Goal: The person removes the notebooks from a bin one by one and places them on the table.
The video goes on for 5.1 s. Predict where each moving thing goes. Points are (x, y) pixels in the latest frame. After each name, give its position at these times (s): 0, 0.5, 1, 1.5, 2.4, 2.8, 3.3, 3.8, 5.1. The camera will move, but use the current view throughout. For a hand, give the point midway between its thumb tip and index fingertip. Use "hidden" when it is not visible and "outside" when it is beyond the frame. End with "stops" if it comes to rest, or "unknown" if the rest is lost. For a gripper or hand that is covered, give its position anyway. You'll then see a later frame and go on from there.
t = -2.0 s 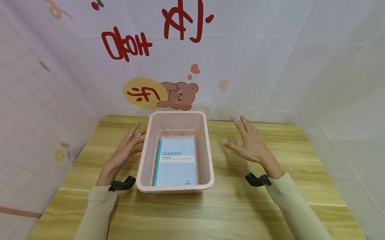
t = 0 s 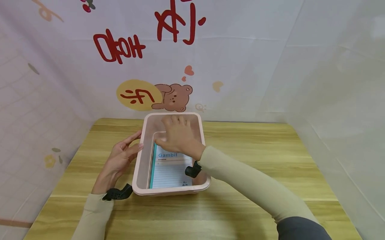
light blue Gambit notebook: (171, 164) (171, 164) (171, 164) (171, 164) (173, 162) (173, 160) (173, 159) (174, 157) (176, 137)
right hand: (158, 130) (157, 134) (156, 141) (156, 145) (155, 145) (155, 146) (152, 143) (153, 139) (155, 112)

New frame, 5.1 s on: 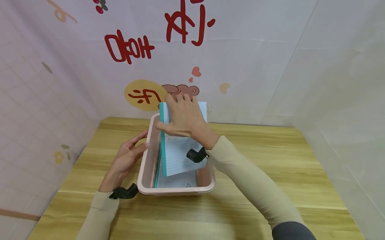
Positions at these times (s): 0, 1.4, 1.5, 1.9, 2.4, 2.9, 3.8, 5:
light blue Gambit notebook: (184, 137) (233, 120) (236, 121) (242, 129) (239, 138) (238, 144) stops
right hand: (163, 112) (218, 94) (222, 95) (229, 107) (226, 119) (223, 127) (223, 128) (216, 112)

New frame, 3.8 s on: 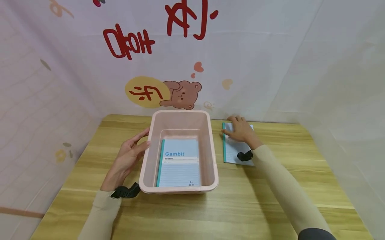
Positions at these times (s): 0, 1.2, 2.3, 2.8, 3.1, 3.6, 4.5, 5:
right hand: (226, 125) (219, 109) (176, 111) (166, 115) (162, 127) (162, 133) (163, 144) (163, 141)

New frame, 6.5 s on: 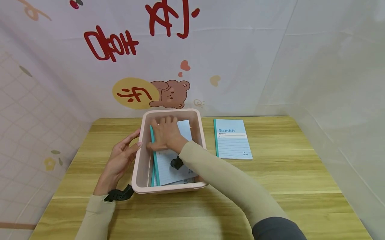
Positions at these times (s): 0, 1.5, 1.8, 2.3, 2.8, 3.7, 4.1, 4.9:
light blue Gambit notebook: (173, 152) (165, 138) (170, 128) (189, 122) (215, 119) (247, 124) (259, 130) (270, 141)
right hand: (150, 134) (142, 112) (148, 100) (168, 93) (200, 92) (235, 100) (244, 109) (254, 121)

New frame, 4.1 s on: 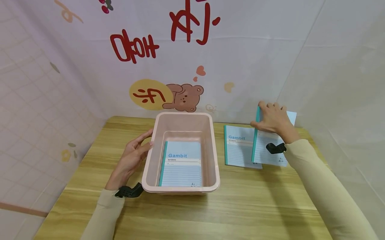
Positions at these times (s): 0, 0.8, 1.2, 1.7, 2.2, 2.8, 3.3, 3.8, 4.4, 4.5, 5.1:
light blue Gambit notebook: (274, 137) (283, 148) (280, 149) (276, 150) stops
right hand: (257, 115) (265, 129) (260, 131) (258, 129) (257, 128) (246, 122) (232, 117) (214, 115) (188, 115) (187, 115) (170, 119)

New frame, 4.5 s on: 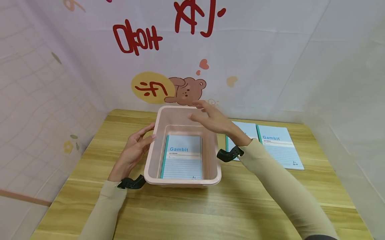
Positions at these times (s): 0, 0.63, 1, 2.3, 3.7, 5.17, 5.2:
light blue Gambit notebook: (182, 157) (182, 157) (182, 157) (183, 156) (186, 153) (181, 135) (181, 134)
right hand: (190, 109) (172, 113) (172, 123) (169, 138) (166, 136) (163, 109) (163, 108)

